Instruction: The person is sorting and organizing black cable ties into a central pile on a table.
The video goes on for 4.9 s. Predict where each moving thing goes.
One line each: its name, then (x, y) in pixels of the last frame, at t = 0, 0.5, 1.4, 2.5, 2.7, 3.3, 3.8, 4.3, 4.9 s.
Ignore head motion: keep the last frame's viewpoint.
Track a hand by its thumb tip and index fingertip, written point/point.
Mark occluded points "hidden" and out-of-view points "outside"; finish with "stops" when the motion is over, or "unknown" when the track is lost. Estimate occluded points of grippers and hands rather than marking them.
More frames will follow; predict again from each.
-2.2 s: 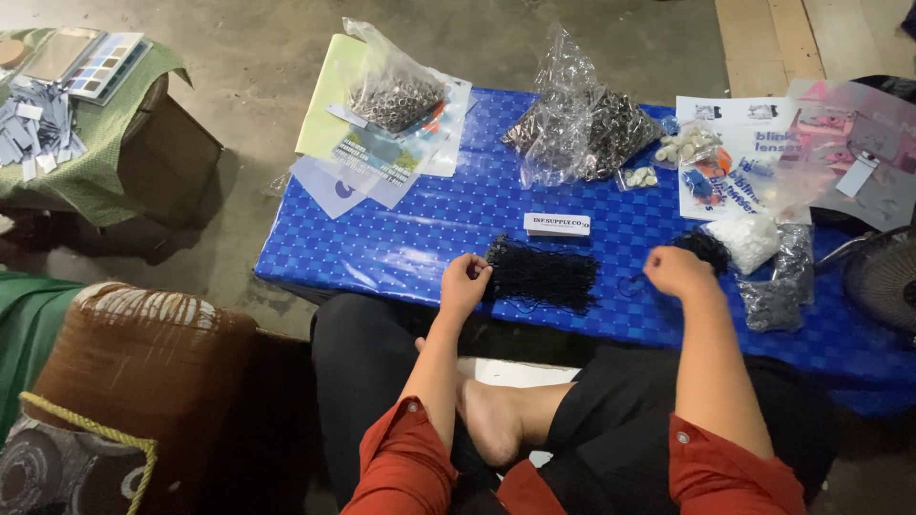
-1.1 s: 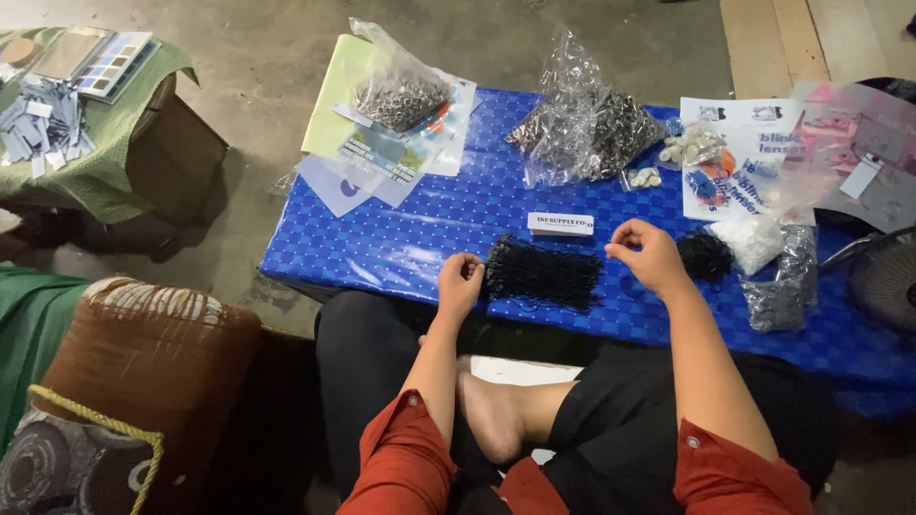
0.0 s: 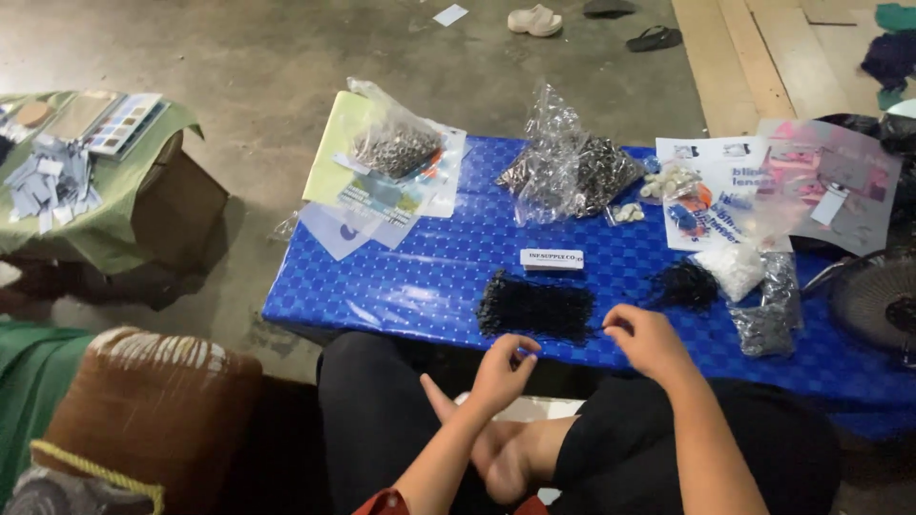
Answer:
thin black tie: (598, 330) (559, 327) (535, 310) hidden hidden hidden hidden hidden hidden
thin black tie: hidden hidden hidden (622, 308) (618, 312) (615, 300) (597, 301) (591, 303) (551, 299)
left hand: (532, 359)/(538, 351) (558, 333)/(559, 324) (484, 310)/(483, 310) (477, 320)/(481, 309) (475, 320)/(484, 312) (476, 322)/(487, 317) (507, 327)/(522, 325) (591, 306)/(591, 297) (503, 298)/(504, 293)
right hand: (609, 333)/(604, 330) (567, 328)/(562, 328) (588, 313)/(586, 317) (624, 313)/(626, 305) (624, 312)/(622, 318) (623, 291)/(622, 288) (603, 293)/(601, 283) (593, 303)/(591, 297) (602, 303)/(596, 296)

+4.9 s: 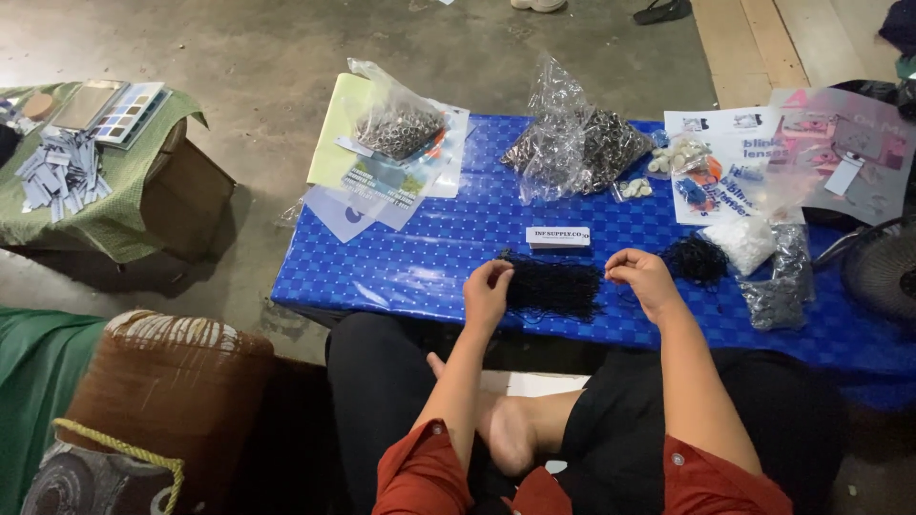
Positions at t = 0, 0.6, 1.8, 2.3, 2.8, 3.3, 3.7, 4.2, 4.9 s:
thin black tie: (558, 272) (544, 285) hidden hidden hidden hidden hidden hidden hidden
thin black tie: hidden hidden (633, 270) (610, 257) (571, 267) (556, 276) (543, 273) (542, 284) hidden
left hand: (511, 272)/(511, 268) (496, 286)/(501, 282) (620, 277)/(622, 268) (594, 261)/(603, 254) (516, 276)/(524, 272) (539, 285)/(548, 281) (508, 274)/(514, 270) (496, 288)/(497, 285) (481, 284)/(486, 280)
right hand: (610, 274)/(604, 267) (596, 289)/(587, 288) (661, 244)/(658, 240) (634, 243)/(632, 236) (635, 244)/(634, 241) (575, 288)/(563, 259) (578, 279)/(573, 275) (589, 280)/(583, 282) (606, 284)/(606, 283)

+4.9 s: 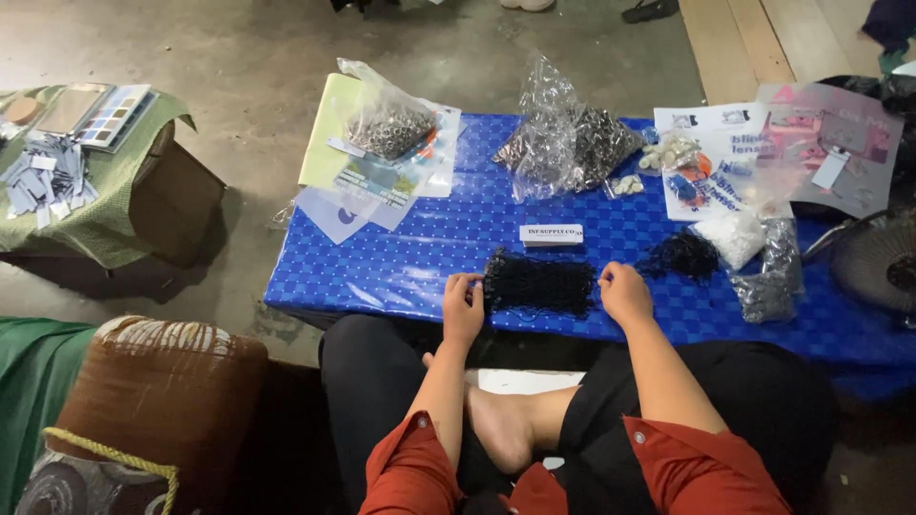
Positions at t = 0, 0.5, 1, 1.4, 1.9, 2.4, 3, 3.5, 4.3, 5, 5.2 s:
thin black tie: hidden (619, 280) (634, 263) (542, 287) (528, 281) (536, 291) hidden hidden hidden hidden hidden
thin black tie: hidden hidden hidden hidden hidden hidden (627, 279) (617, 295) (587, 265) (537, 297) (535, 299)
left hand: (477, 284)/(482, 280) (476, 284)/(481, 281) (481, 280)/(488, 274) (537, 291)/(539, 282) (488, 278)/(485, 277) (486, 290)/(483, 291) (468, 280)/(473, 283) (469, 282)/(473, 284) (484, 284)/(487, 286) (535, 305)/(538, 300) (523, 300)/(526, 296)
right hand: (602, 282)/(602, 281) (627, 270)/(629, 264) (642, 243)/(646, 226) (545, 286)/(550, 292) (563, 284)/(570, 285) (584, 292)/(588, 296) (646, 279)/(637, 282) (630, 291)/(627, 292) (592, 260)/(588, 258) (545, 300)/(533, 290) (550, 297)/(543, 300)

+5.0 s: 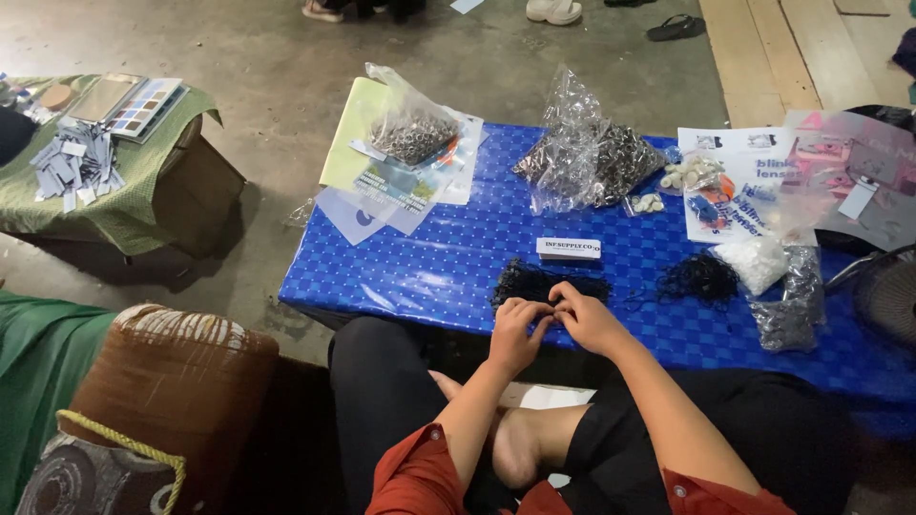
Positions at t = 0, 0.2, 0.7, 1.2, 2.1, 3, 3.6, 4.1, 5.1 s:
thin black tie: hidden hidden hidden hidden (667, 267) (574, 284) (565, 282) (555, 283) hidden
left hand: (550, 317)/(552, 312) (537, 312)/(541, 308) (506, 297)/(511, 294) (506, 298)/(509, 293) (498, 296)/(503, 293) (563, 298)/(565, 286) (544, 281)/(544, 280) (506, 284)/(507, 281) (599, 302)/(599, 284)
right hand: (560, 313)/(548, 302) (565, 310)/(558, 313) (605, 298)/(598, 300) (622, 290)/(616, 286) (673, 268)/(667, 265) (584, 296)/(577, 284) (589, 290)/(583, 286) (609, 292)/(600, 292) (622, 263)/(621, 247)

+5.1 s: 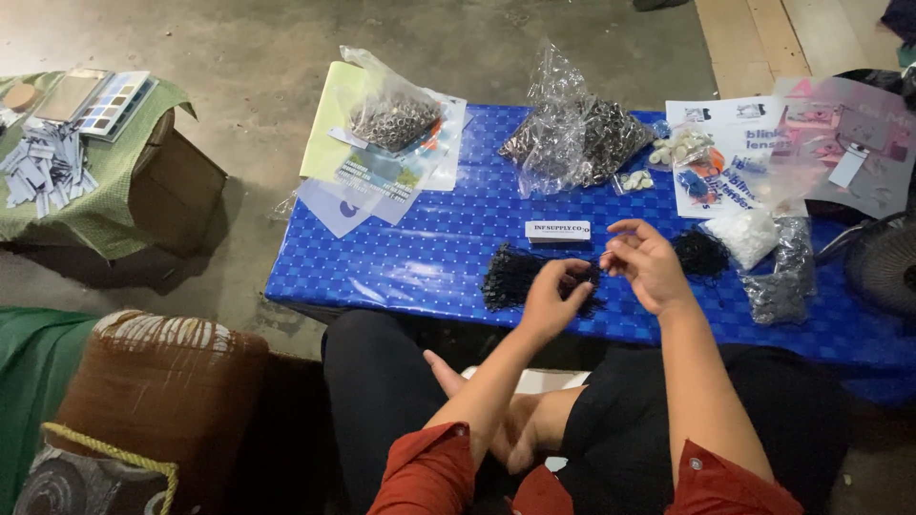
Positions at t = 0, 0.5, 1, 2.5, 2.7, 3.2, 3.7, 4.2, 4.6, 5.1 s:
tangled clump of black ties: (696, 252) (696, 252) (696, 252) (696, 252) (696, 252) (696, 252) (696, 252) (696, 252) (697, 252) (672, 265)
thin black tie: (598, 270) (580, 273) (564, 264) (601, 270) (605, 259) (584, 262) (547, 260) hidden hidden hidden
left hand: (589, 285)/(588, 267) (589, 273)/(577, 269) (509, 272)/(507, 266) (583, 287)/(589, 276) (603, 276)/(606, 253) (571, 266)/(573, 263) (496, 263)/(494, 260) (491, 268)/(491, 264) (480, 275)/(478, 258) (479, 278)/(483, 268)
right hand: (611, 244)/(609, 227) (582, 254)/(583, 239) (622, 234)/(621, 229) (611, 266)/(606, 266) (607, 267)/(603, 255) (595, 271)/(596, 255) (596, 270)/(596, 261) (606, 262)/(599, 258) (653, 280)/(659, 255) (676, 250)/(666, 248)

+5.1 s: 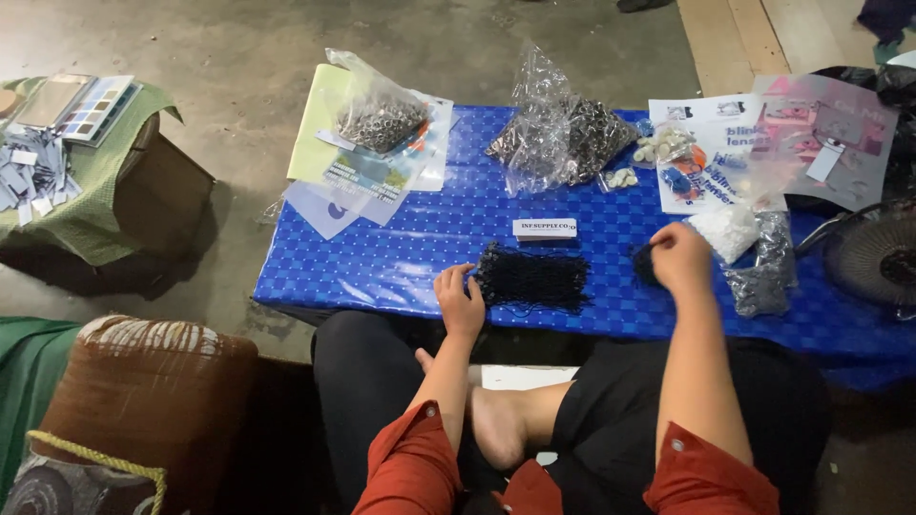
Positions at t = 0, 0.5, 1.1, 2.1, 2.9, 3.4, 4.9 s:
tangled clump of black ties: (658, 263) (639, 272) (631, 270) (631, 279) stops
thin black tie: hidden hidden hidden (617, 273) (625, 246) (624, 244) (548, 272)
left hand: (469, 279)/(474, 269) (469, 280)/(474, 270) (467, 279)/(472, 271) (468, 281)/(475, 272) (623, 250)/(626, 241) (617, 250)/(618, 238) (488, 275)/(491, 275)
right hand: (663, 249)/(652, 247) (689, 242)/(675, 243) (635, 250)/(638, 244) (620, 277)/(618, 273) (622, 247)/(622, 241) (630, 240)/(624, 237) (610, 283)/(605, 283)

